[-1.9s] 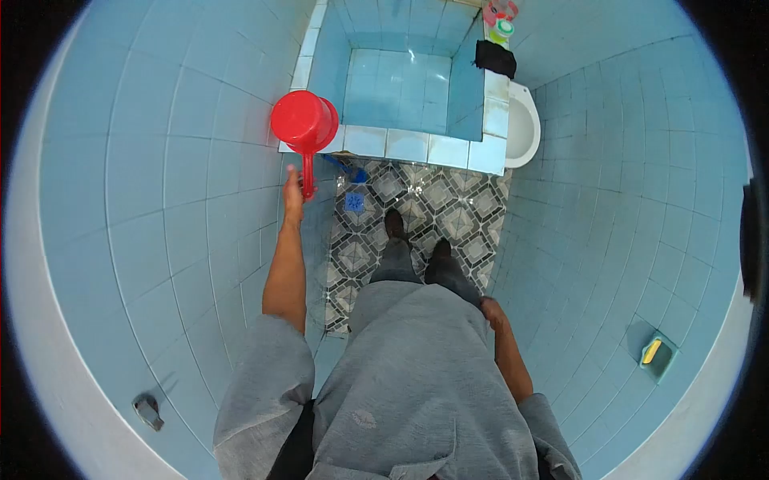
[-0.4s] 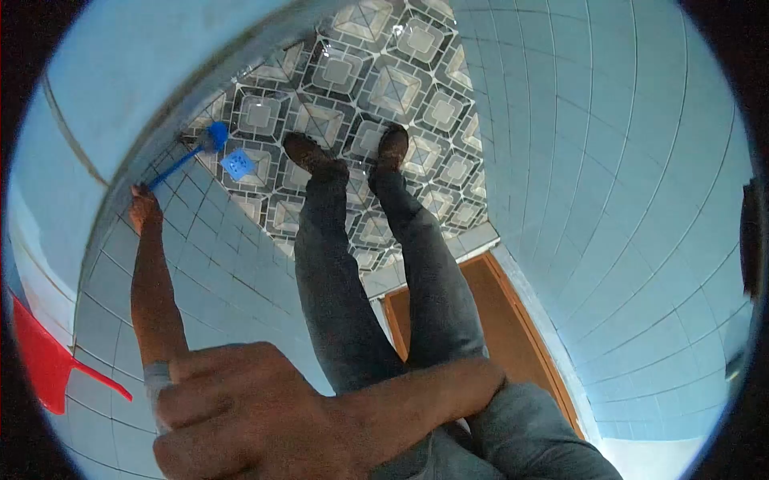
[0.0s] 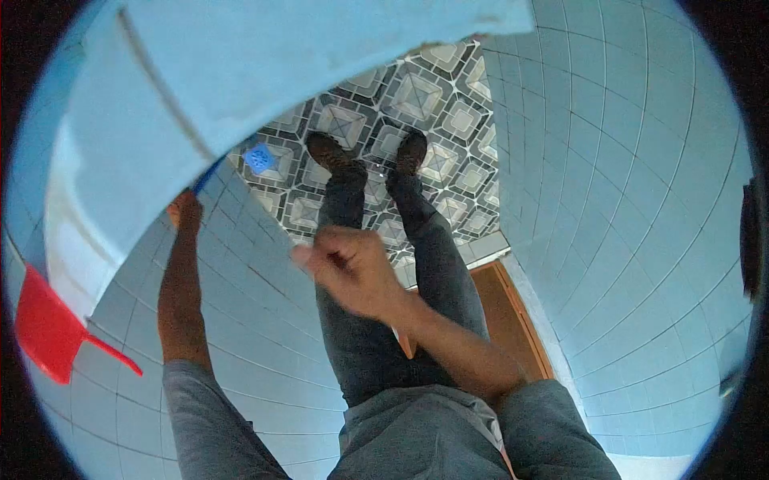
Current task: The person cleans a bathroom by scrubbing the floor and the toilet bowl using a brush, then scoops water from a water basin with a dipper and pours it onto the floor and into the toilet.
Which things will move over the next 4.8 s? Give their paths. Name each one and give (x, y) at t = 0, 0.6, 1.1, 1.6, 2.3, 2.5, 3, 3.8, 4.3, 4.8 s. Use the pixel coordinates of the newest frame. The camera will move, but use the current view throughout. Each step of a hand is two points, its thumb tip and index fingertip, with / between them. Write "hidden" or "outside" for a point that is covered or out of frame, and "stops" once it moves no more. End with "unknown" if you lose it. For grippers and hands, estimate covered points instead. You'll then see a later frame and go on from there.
blue toilet brush: (209, 174) (415, 172) (563, 40) outside outside outside outside outside outside hidden
left hand: (190, 200)/(185, 197) (375, 269)/(373, 264) unknown
right hand: (299, 261)/(322, 274) (376, 241)/(369, 246) (522, 146)/(520, 148) (550, 53)/(536, 63) (548, 28)/(551, 43) (497, 31)/(501, 55) (547, 42)/(547, 71) outside/(485, 16) (478, 14)/(490, 36) outside

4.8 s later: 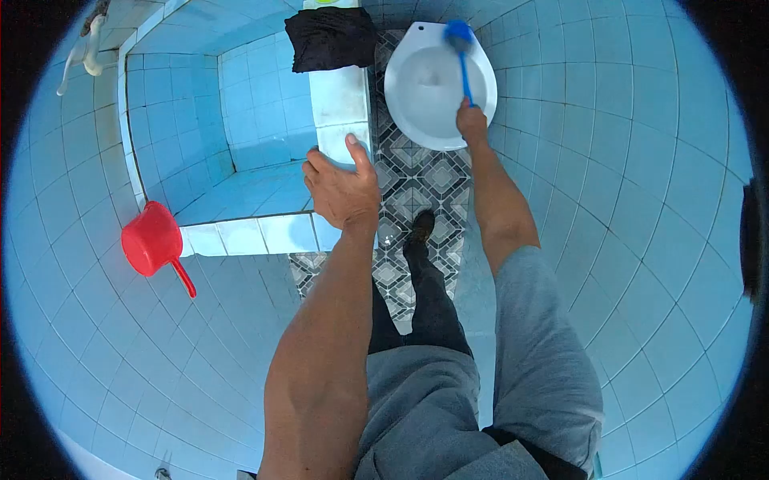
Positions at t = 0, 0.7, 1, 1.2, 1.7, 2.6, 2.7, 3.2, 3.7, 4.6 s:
blue toilet brush: (463, 62) (471, 62) (410, 69) (464, 62) (430, 61) (503, 95) (494, 124) (486, 119) (486, 123) (477, 129)
right hand: (458, 98)/(463, 112) (462, 95)/(462, 110) (430, 101)/(439, 116) (455, 97)/(460, 109) (445, 98)/(452, 112) (500, 136)/(503, 151) (497, 162)/(500, 176) (494, 156)/(498, 170) (500, 163)/(507, 177) (482, 167)/(489, 172)

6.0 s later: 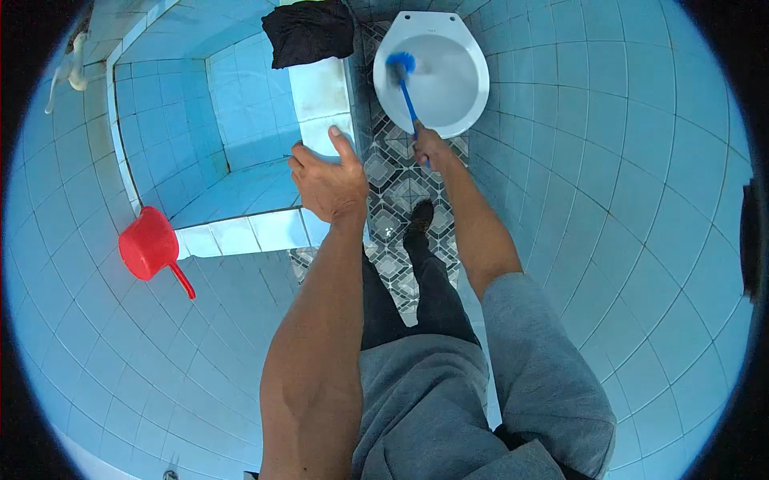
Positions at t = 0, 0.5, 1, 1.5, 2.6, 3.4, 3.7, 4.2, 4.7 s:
blue toilet brush: (406, 94) (439, 56) (457, 58) (480, 106) (437, 124) (423, 113) (425, 125) (427, 139) (449, 166)
right hand: (418, 146)/(420, 142) (466, 76)/(469, 77) (484, 75)/(488, 76) (505, 139)/(509, 140) (454, 162)/(460, 164) (431, 147)/(440, 145) (434, 159)/(440, 168) (439, 183)/(448, 188) (457, 211)/(464, 214)

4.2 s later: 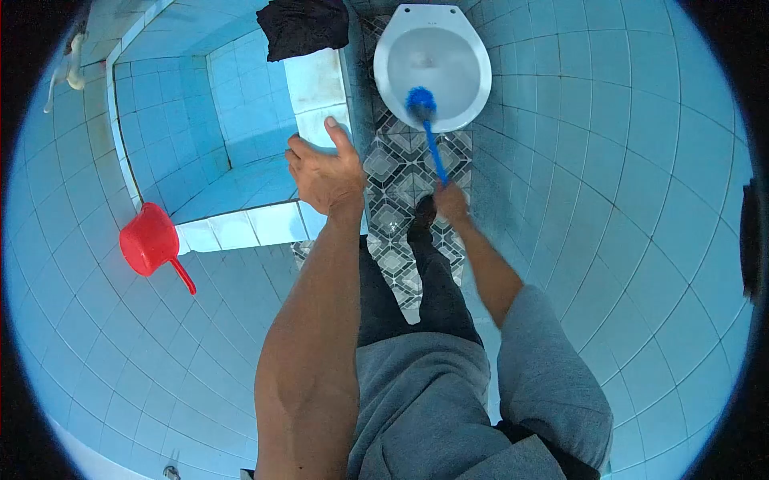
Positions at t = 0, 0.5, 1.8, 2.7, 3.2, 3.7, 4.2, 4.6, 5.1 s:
blue toilet brush: (429, 132) (452, 159) (401, 108) (466, 36) (468, 41) (492, 91) (489, 119) (490, 125) (480, 142)
right hand: (441, 177)/(450, 181) (459, 204)/(467, 207) (426, 154)/(437, 154) (456, 68)/(462, 76) (472, 82)/(479, 86) (491, 132)/(498, 138) (484, 161)/(487, 171) (481, 160)/(477, 175) (468, 182)/(466, 191)

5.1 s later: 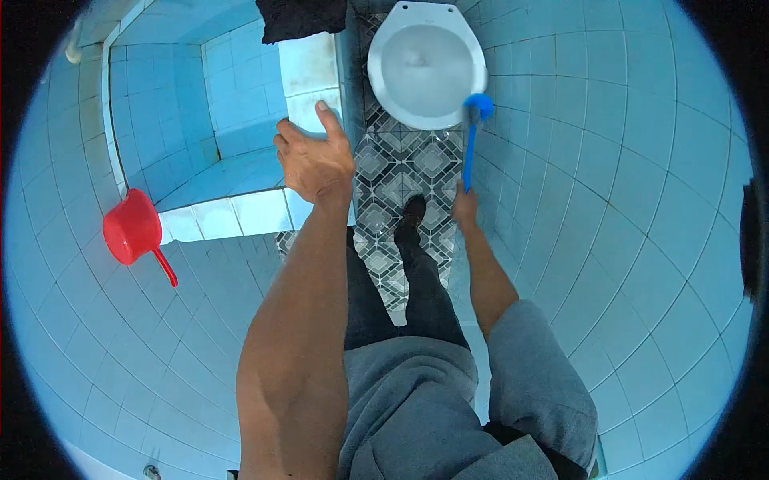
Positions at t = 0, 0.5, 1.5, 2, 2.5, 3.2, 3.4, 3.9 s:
blue toilet brush: (472, 139) (475, 143) (387, 100) (384, 85) (381, 72) (408, 25) (382, 43) (421, 21)
right hand: (459, 180)/(457, 189) (473, 190)/(480, 195) (414, 145)/(423, 142) (408, 126)/(418, 125) (408, 113)/(418, 112) (424, 68)/(435, 71) (412, 75)/(422, 76) (434, 56)/(438, 70)

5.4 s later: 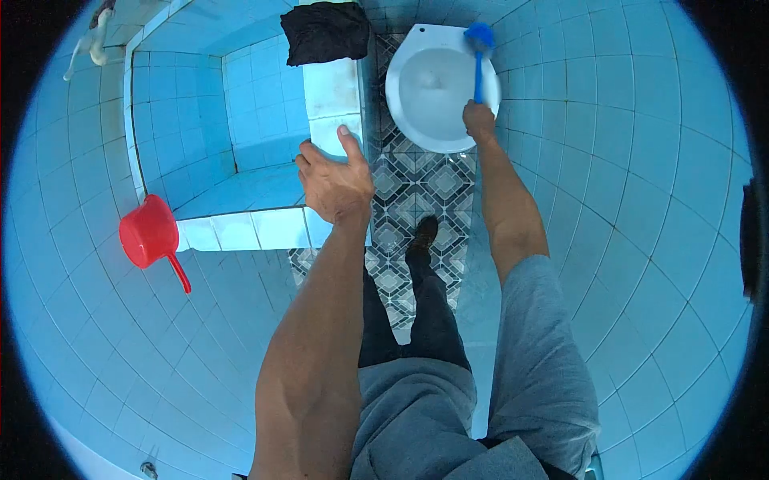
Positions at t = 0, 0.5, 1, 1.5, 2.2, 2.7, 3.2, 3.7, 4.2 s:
blue toilet brush: (478, 64) (471, 57) (503, 122) (498, 125) (432, 163) (447, 159) (426, 150) (430, 162) (473, 173)
right hand: (464, 103)/(466, 109) (468, 97)/(474, 105) (491, 163)/(490, 173) (488, 169)/(490, 177) (432, 214)/(440, 213) (448, 207)/(453, 208) (429, 195)/(434, 200) (439, 214)/(445, 216) (471, 221)/(477, 222)

